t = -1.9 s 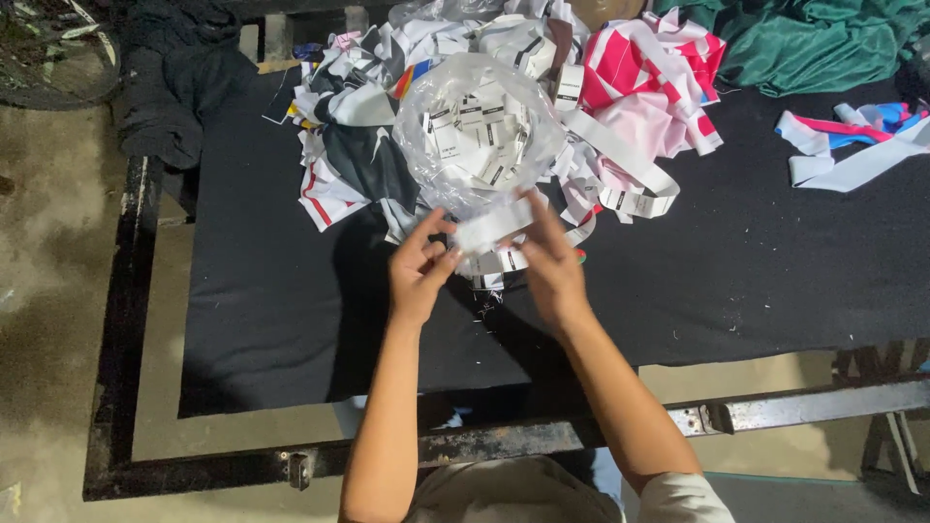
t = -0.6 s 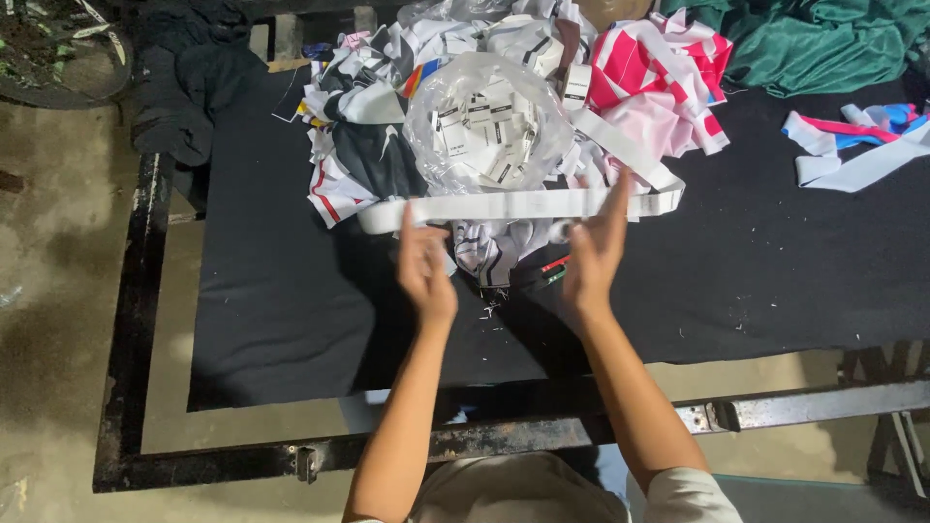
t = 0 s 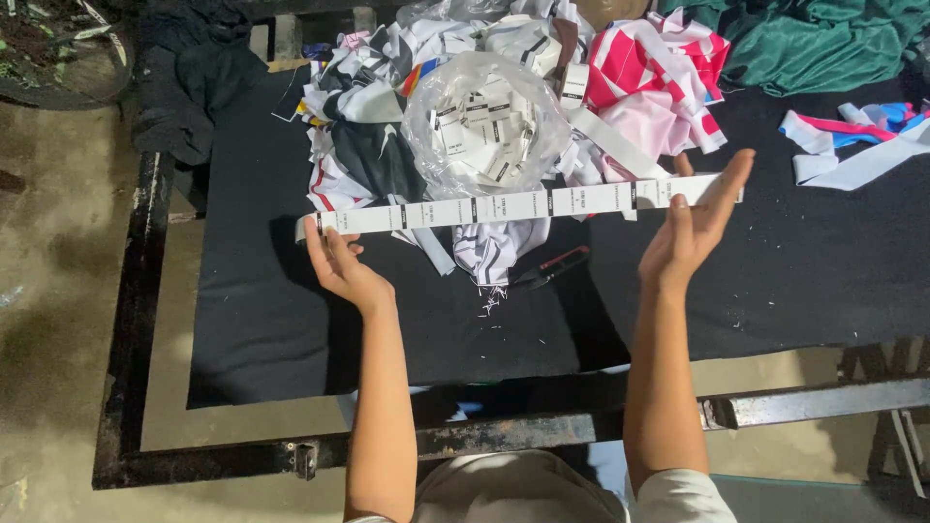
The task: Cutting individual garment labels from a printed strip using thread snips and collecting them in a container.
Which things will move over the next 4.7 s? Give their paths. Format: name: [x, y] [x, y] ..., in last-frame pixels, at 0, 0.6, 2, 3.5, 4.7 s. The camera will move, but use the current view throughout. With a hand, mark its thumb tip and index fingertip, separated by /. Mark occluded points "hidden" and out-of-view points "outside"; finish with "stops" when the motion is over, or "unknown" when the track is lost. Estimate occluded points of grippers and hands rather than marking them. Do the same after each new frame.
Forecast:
white printed label strip: [523, 206] [526, 265] [543, 175] [499, 178] [518, 222]
left hand: [329, 234]/[305, 222] [409, 188]/[399, 171] [421, 188]/[422, 167] [382, 164]/[379, 148] [511, 228]/[512, 196]
right hand: [676, 192]/[752, 158] [614, 166]/[630, 138] [638, 148]/[627, 175] [577, 166]/[585, 166] [557, 186]/[540, 197]

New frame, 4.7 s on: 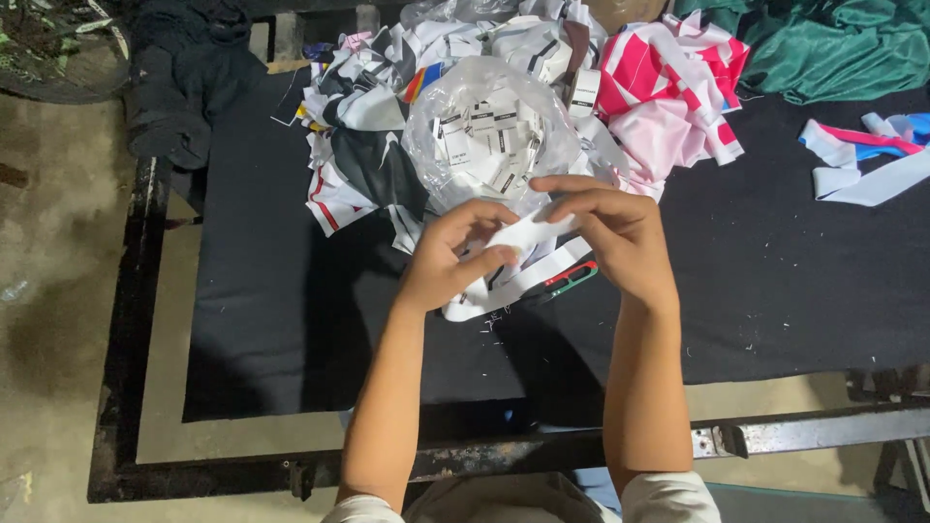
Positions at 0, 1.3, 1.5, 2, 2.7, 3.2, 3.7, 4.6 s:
white printed label strip: [523, 247] [503, 191] [506, 191] [519, 188] [503, 243] [459, 205] [487, 194] [491, 198]
left hand: [515, 253]/[518, 218] [378, 189]/[362, 179] [381, 191]/[366, 181] [400, 180]/[388, 167] [508, 235]/[514, 224] [372, 180]/[376, 168] [293, 181]/[306, 170] [451, 192]/[440, 188]
right hand: [565, 210]/[547, 222] [629, 172]/[642, 158] [629, 170]/[641, 157] [657, 159]/[665, 149] [511, 214]/[511, 202] [531, 223]/[532, 194] [706, 152]/[705, 161] [425, 286]/[469, 167]

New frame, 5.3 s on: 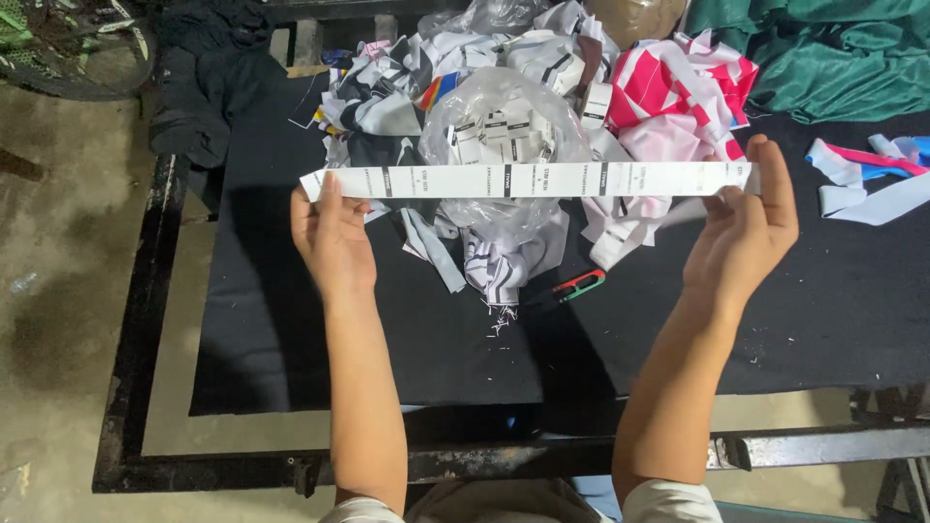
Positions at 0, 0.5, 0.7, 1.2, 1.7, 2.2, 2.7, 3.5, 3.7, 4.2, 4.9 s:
white printed label strip: [530, 180] [533, 226] [534, 234] [546, 196] [538, 263] [508, 275] [489, 255] [498, 195] [516, 202] [519, 250] [541, 246]
red and green thread snips: [570, 289] [570, 289] [570, 289] [570, 289] [570, 289] [557, 280] [593, 247] [612, 240] [634, 244] [632, 257] [629, 234]
left hand: [327, 180]/[330, 184] [317, 205]/[324, 232] [301, 222]/[313, 251] [360, 178]/[368, 180] [382, 184]/[405, 186] [449, 203]/[429, 183] [436, 203]/[434, 201] [468, 203]/[460, 198] [470, 214]/[465, 200] [504, 255]/[496, 219] [539, 256]/[554, 233]
right hand: [733, 193]/[763, 144] [778, 199]/[787, 155] [827, 211]/[811, 184] [644, 174]/[720, 152] [574, 294]/[583, 266] [561, 287]/[560, 278] [564, 266]/[582, 214] [564, 238]/[552, 168] [581, 238]/[568, 166] [564, 265]/[539, 217] [565, 242]/[545, 203]

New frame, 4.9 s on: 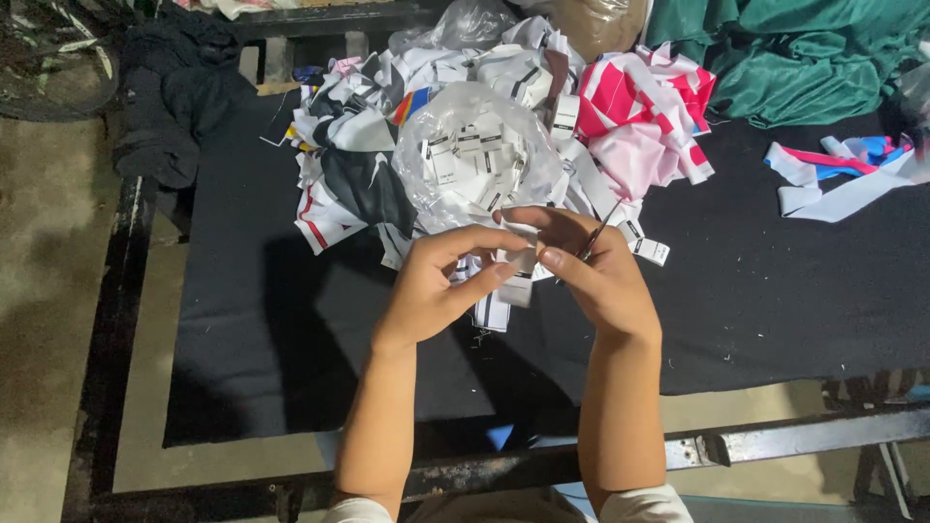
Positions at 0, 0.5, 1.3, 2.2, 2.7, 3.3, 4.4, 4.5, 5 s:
white printed label strip: [514, 254] [504, 258] [484, 276] [497, 266] [490, 265] [499, 266] stops
red and green thread snips: [591, 241] [603, 224] [551, 251] [552, 241] [596, 233] [565, 234] [558, 235] stops
left hand: [512, 264]/[526, 241] [508, 279]/[512, 242] [497, 263]/[495, 219] [509, 255]/[514, 244] [503, 263]/[490, 221] [512, 260]/[500, 217] stops
right hand: [538, 249]/[517, 212] [549, 233]/[534, 200] [572, 223]/[547, 238] [591, 215]/[547, 260] [598, 212]/[583, 249] [558, 213]/[555, 254] [552, 213]/[538, 251] [550, 218]/[535, 254] [545, 219]/[525, 252]

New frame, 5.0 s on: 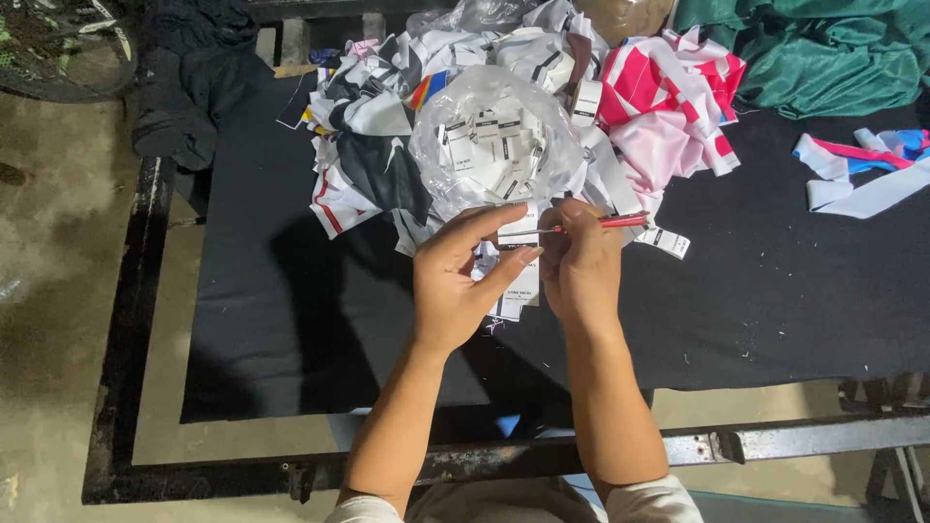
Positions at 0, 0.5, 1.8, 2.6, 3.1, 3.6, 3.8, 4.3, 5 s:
white printed label strip: [520, 259] [522, 259] [484, 240] [528, 307] [528, 283] [501, 238] [500, 231] [508, 184] [518, 222]
red and green thread snips: [574, 227] [571, 229] [590, 243] [531, 171] [538, 185] [572, 269] [595, 254] [740, 216] [829, 247]
cut white label pieces: hidden hidden [525, 233] [500, 184] hidden hidden hidden hidden hidden
left hand: [534, 252]/[522, 207] [537, 253]/[525, 208] [499, 228]/[479, 202] [522, 357]/[494, 369] [509, 331]/[505, 335] [485, 247]/[491, 218] [475, 244]/[483, 210] [268, 234]/[242, 215] [177, 266]/[153, 265]
right hand: [565, 209]/[543, 243] [557, 206]/[541, 236] [532, 248]/[540, 242] [501, 187]/[502, 190] [495, 182]/[497, 177] [527, 271]/[516, 191] [564, 245]/[527, 175] [744, 178]/[741, 126] [849, 209]/[857, 162]

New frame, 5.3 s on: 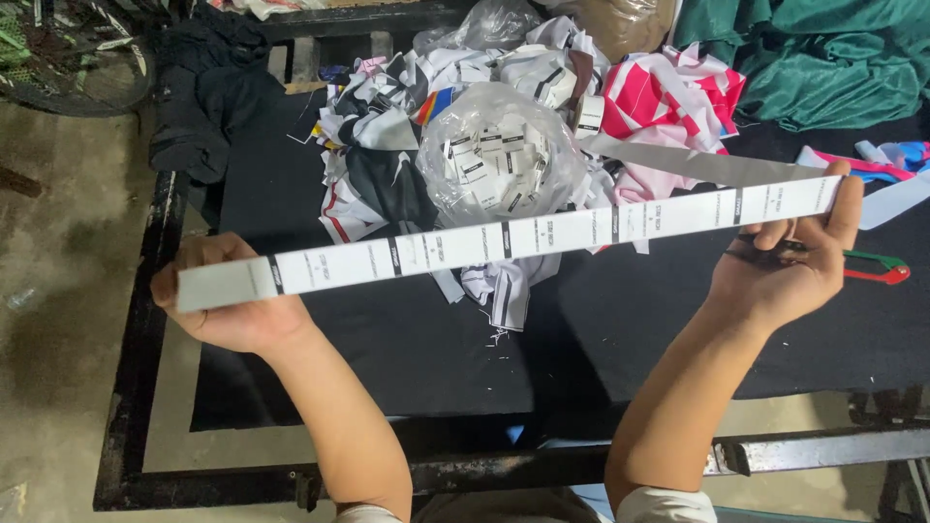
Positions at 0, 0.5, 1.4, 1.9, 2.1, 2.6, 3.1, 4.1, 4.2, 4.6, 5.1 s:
white printed label strip: [516, 237] [505, 220] [507, 232] [504, 267] [501, 273] [499, 229] [542, 200] [531, 195] [538, 194] [621, 208] [576, 251]
red and green thread snips: [822, 260] [789, 242] [776, 246] [747, 214] [651, 263] [598, 234] [646, 230] [683, 233] [705, 232] [738, 234] [653, 247]
left hand: [169, 287]/[170, 309] [182, 247]/[160, 234] [208, 237]/[217, 225] [308, 196]/[316, 202] [421, 214]/[428, 207] [446, 254]/[460, 275] [372, 213]/[371, 174] [420, 219]/[420, 157] [405, 213]/[400, 154] [388, 212]/[367, 168] [552, 293]/[554, 216]
right hand: [798, 220]/[847, 170] [766, 218]/[759, 228] [769, 224]/[770, 247] [740, 188]/[738, 172] [641, 241]/[591, 182] [592, 212]/[528, 158] [648, 190]/[635, 155] [693, 185]/[644, 151] [722, 184]/[673, 152] [764, 186]/[719, 158] [637, 212]/[595, 184]

